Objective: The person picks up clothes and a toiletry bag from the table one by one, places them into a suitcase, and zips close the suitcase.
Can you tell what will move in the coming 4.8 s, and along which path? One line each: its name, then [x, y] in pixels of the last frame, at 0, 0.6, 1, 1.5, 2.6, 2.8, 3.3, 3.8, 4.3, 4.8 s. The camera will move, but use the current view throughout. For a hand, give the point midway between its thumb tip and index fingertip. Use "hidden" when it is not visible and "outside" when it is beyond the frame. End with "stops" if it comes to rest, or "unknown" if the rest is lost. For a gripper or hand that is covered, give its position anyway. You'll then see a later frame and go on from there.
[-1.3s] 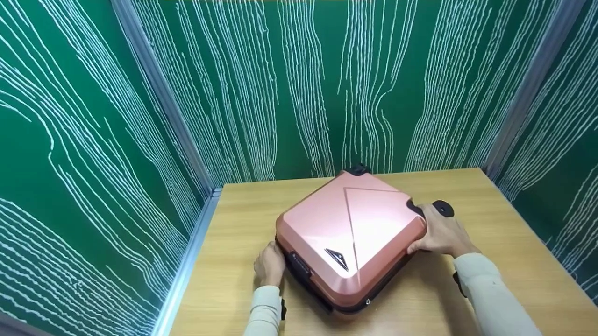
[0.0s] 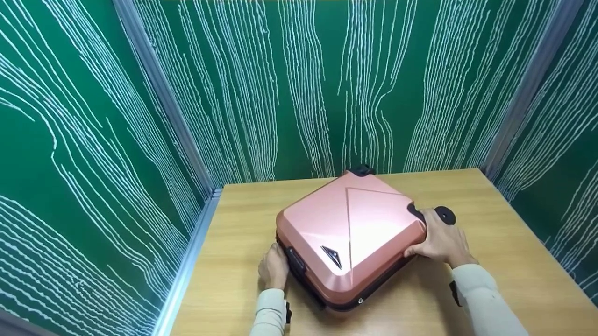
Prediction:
pink hard-shell suitcase: [349, 236] [349, 236] [350, 234] [350, 234] [350, 233] [349, 233] [349, 234] [350, 233] [353, 227] [356, 219]
left hand: [291, 246] [292, 247] [296, 248] [296, 246] [296, 246] [297, 246] [296, 246] [297, 248] [302, 253] [308, 265]
right hand: [423, 227] [422, 229] [422, 232] [421, 235] [421, 236] [421, 236] [421, 237] [421, 237] [418, 240] [416, 237]

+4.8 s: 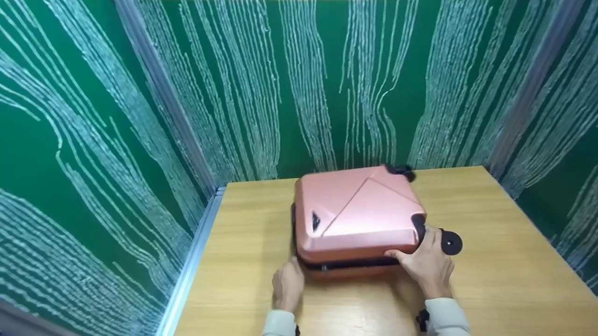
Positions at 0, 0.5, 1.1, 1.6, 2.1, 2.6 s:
left hand: [310, 263] [330, 274] [331, 274] [337, 276] [340, 235] [339, 221]

